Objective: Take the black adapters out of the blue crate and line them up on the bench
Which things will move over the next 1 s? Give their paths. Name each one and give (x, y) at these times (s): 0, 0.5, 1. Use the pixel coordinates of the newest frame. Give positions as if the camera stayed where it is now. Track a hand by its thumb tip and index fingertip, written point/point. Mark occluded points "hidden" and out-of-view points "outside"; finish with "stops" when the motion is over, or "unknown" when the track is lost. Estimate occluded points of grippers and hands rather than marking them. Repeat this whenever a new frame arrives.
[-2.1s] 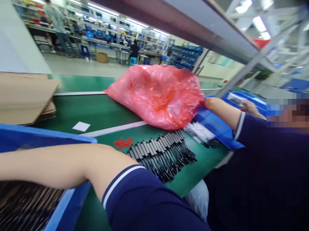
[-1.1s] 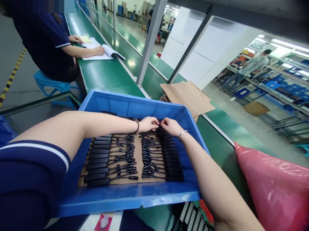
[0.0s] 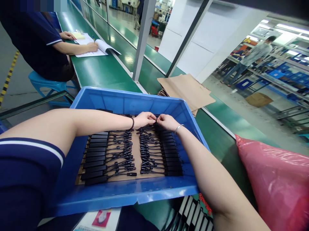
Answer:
left hand: (156, 121)/(157, 119) (149, 120)/(152, 121) (140, 128)/(141, 127)

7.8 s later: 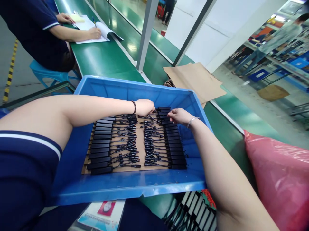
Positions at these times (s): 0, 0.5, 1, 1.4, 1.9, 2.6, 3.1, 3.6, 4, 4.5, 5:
black adapter with short cable: (162, 114) (162, 117) (167, 115) (165, 114) (163, 115) (165, 115) (163, 117) (166, 114) (165, 115) (164, 117) (164, 121)
left hand: (146, 111)/(148, 114) (143, 127)/(144, 127) (165, 117)/(166, 116) (164, 115)/(165, 113) (163, 115)/(163, 115) (164, 115)/(164, 114) (149, 124)/(150, 125) (159, 119)/(161, 119) (163, 117)/(163, 115) (163, 118)/(163, 117) (163, 121)/(164, 119)
right hand: (168, 115)/(169, 118) (167, 115)/(167, 119) (169, 114)/(169, 114) (167, 113)/(165, 113) (165, 115)/(165, 115) (166, 118)/(166, 119) (169, 118)/(166, 119) (170, 117)/(169, 117) (168, 115)/(165, 115) (166, 117)/(165, 117) (164, 121)/(163, 123)

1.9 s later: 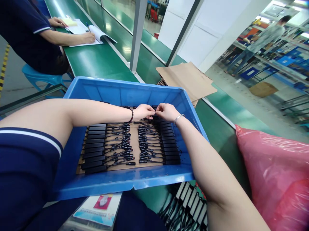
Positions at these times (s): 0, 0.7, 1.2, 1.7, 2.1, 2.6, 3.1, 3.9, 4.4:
left hand: (156, 113)/(155, 113) (156, 113)/(157, 112) (143, 122)/(144, 123) (151, 117)/(154, 116) (156, 115)/(156, 113) (156, 115)/(156, 115) (156, 119)/(157, 117) (141, 127)/(141, 127) (154, 119)/(156, 118)
right hand: (157, 113)/(157, 113) (159, 116)/(159, 117) (162, 116)/(159, 117) (162, 115)/(161, 115) (160, 113)/(157, 113) (158, 114)/(158, 115) (156, 118)/(156, 120) (159, 114)/(159, 114) (164, 113)/(163, 111)

